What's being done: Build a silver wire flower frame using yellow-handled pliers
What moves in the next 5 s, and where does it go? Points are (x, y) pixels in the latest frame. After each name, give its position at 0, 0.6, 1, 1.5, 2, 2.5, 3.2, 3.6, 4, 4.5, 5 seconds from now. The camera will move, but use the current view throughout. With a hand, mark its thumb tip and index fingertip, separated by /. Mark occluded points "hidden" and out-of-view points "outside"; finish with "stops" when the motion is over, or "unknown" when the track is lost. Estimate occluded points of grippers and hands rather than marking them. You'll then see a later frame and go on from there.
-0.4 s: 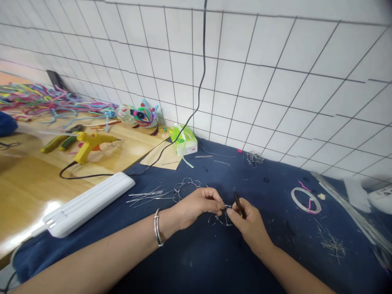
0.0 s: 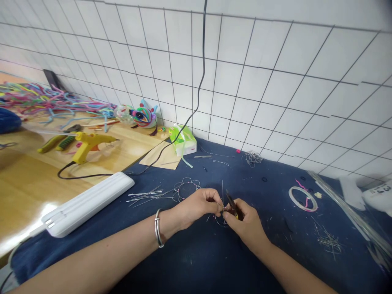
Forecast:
yellow-handled pliers: (233, 207) (239, 207) (250, 201) (240, 214) (244, 214) (244, 210) (245, 210) (247, 207) (253, 202) (248, 204) (242, 205)
silver wire flower frame with spokes: (222, 216) (227, 230) (227, 233) (223, 232) (222, 224) (223, 227) (223, 224) (221, 223) (226, 237) (227, 238) (225, 241)
left hand: (222, 210)/(222, 208) (227, 225)/(227, 224) (227, 226)/(229, 223) (223, 222)/(227, 220) (222, 215)/(224, 214) (223, 218)/(225, 218) (222, 213)/(223, 216) (221, 212)/(223, 216) (227, 226)/(229, 228) (227, 228)/(228, 229) (227, 231)/(229, 228)
right hand: (226, 214)/(228, 213) (229, 210)/(226, 208) (239, 202)/(240, 205) (231, 226)/(231, 229) (232, 220)/(234, 225) (232, 219)/(234, 223) (231, 220)/(231, 223) (235, 215)/(237, 218) (241, 204)/(243, 206) (237, 207)/(237, 210) (231, 210)/(232, 213)

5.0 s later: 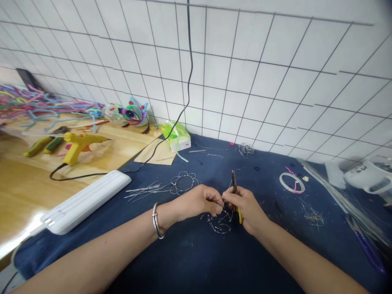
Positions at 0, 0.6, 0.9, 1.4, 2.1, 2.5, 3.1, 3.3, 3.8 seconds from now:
yellow-handled pliers: (235, 189) (233, 190) (229, 197) (229, 197) (230, 196) (234, 191) (227, 198) stops
silver wire flower frame with spokes: (220, 220) (218, 221) (217, 217) (219, 213) (219, 213) (219, 214) (213, 198) stops
left hand: (222, 211)/(224, 210) (222, 208)/(221, 208) (219, 203)/(220, 202) (219, 201)/(221, 203) (217, 203)/(222, 201) (216, 203)/(220, 200) (212, 191)/(213, 189) stops
right hand: (225, 194)/(227, 197) (224, 194)/(224, 198) (222, 206)/(222, 200) (222, 206)/(223, 202) (223, 204)/(224, 200) (228, 195)/(225, 191) (234, 196)/(231, 192) (237, 194)/(232, 188) (238, 193)/(232, 186)

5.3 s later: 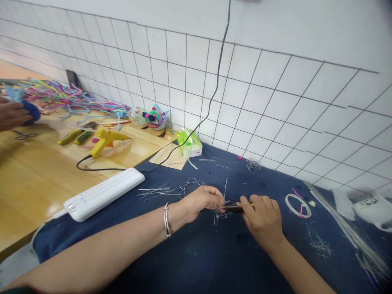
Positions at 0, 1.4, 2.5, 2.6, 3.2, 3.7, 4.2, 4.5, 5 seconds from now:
yellow-handled pliers: (236, 208) (238, 207) (239, 213) (239, 213) (238, 214) (238, 214) (237, 217) (236, 214) (248, 210)
silver wire flower frame with spokes: (223, 210) (228, 206) (230, 205) (230, 205) (228, 208) (229, 207) (228, 204) stops
left hand: (222, 204)/(224, 203) (227, 201)/(228, 201) (225, 199)/(229, 204) (225, 200)/(230, 204) (225, 205)/(230, 206) (225, 202)/(231, 203) (226, 200)/(229, 200) (225, 199)/(229, 200) (226, 193)/(227, 194)
right hand: (243, 206)/(242, 200) (246, 206)/(245, 207) (237, 214)/(242, 223) (237, 216)/(243, 225) (234, 220)/(237, 230) (234, 219)/(238, 227) (235, 220)/(227, 237) (234, 217)/(225, 234) (237, 214)/(234, 220)

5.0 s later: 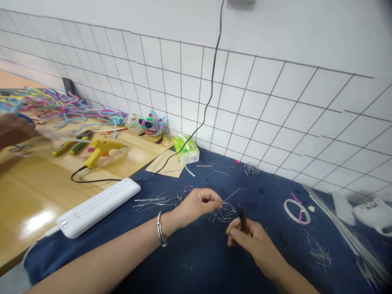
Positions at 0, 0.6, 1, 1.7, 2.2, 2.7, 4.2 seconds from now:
yellow-handled pliers: (243, 223) (249, 212) (250, 216) (246, 221) (246, 219) (245, 230) (247, 206)
silver wire flower frame with spokes: (224, 213) (228, 240) (229, 246) (224, 247) (225, 247) (224, 235) (223, 234)
left hand: (221, 205)/(222, 205) (225, 229)/(229, 229) (227, 239)/(228, 236) (226, 241)/(228, 236) (226, 245)/(233, 241) (223, 233)/(231, 227) (223, 238)/(237, 228)
right hand: (232, 228)/(229, 233) (239, 218)/(237, 219) (238, 222)/(238, 226) (235, 222)/(236, 228) (234, 222)/(236, 228) (239, 232)/(239, 235) (235, 212)/(231, 211)

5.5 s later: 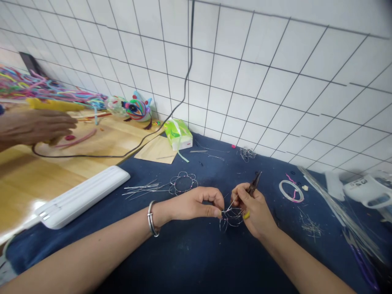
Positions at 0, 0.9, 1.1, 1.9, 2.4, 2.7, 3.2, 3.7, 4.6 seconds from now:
left hand: (222, 214)/(224, 211) (222, 214)/(224, 214) (228, 215)/(226, 214) (225, 205)/(229, 208) (222, 206)/(227, 207) (229, 214)/(230, 212) (228, 213)/(227, 214) (230, 219)/(228, 218) (229, 219)/(238, 213)

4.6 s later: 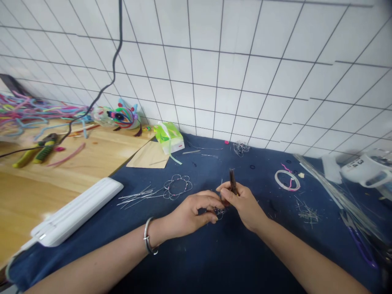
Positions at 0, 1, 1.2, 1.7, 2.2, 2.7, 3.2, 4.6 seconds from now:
yellow-handled pliers: (233, 185) (235, 206) (236, 210) (236, 219) (236, 220) (236, 220) (236, 219) (235, 224)
silver wire flower frame with spokes: (220, 211) (214, 212) (214, 218) (214, 231) (215, 234) (215, 236) (215, 235) (217, 237)
left hand: (218, 218)/(227, 210) (212, 220)/(228, 207) (212, 226)/(231, 214) (211, 238)/(233, 228) (211, 240)/(234, 232) stops
right hand: (223, 190)/(219, 191) (240, 207)/(237, 208) (239, 210)/(235, 211) (239, 219)/(233, 219) (239, 219)/(233, 220) (239, 220)/(232, 220) (238, 220)/(232, 220) (236, 225)/(230, 225)

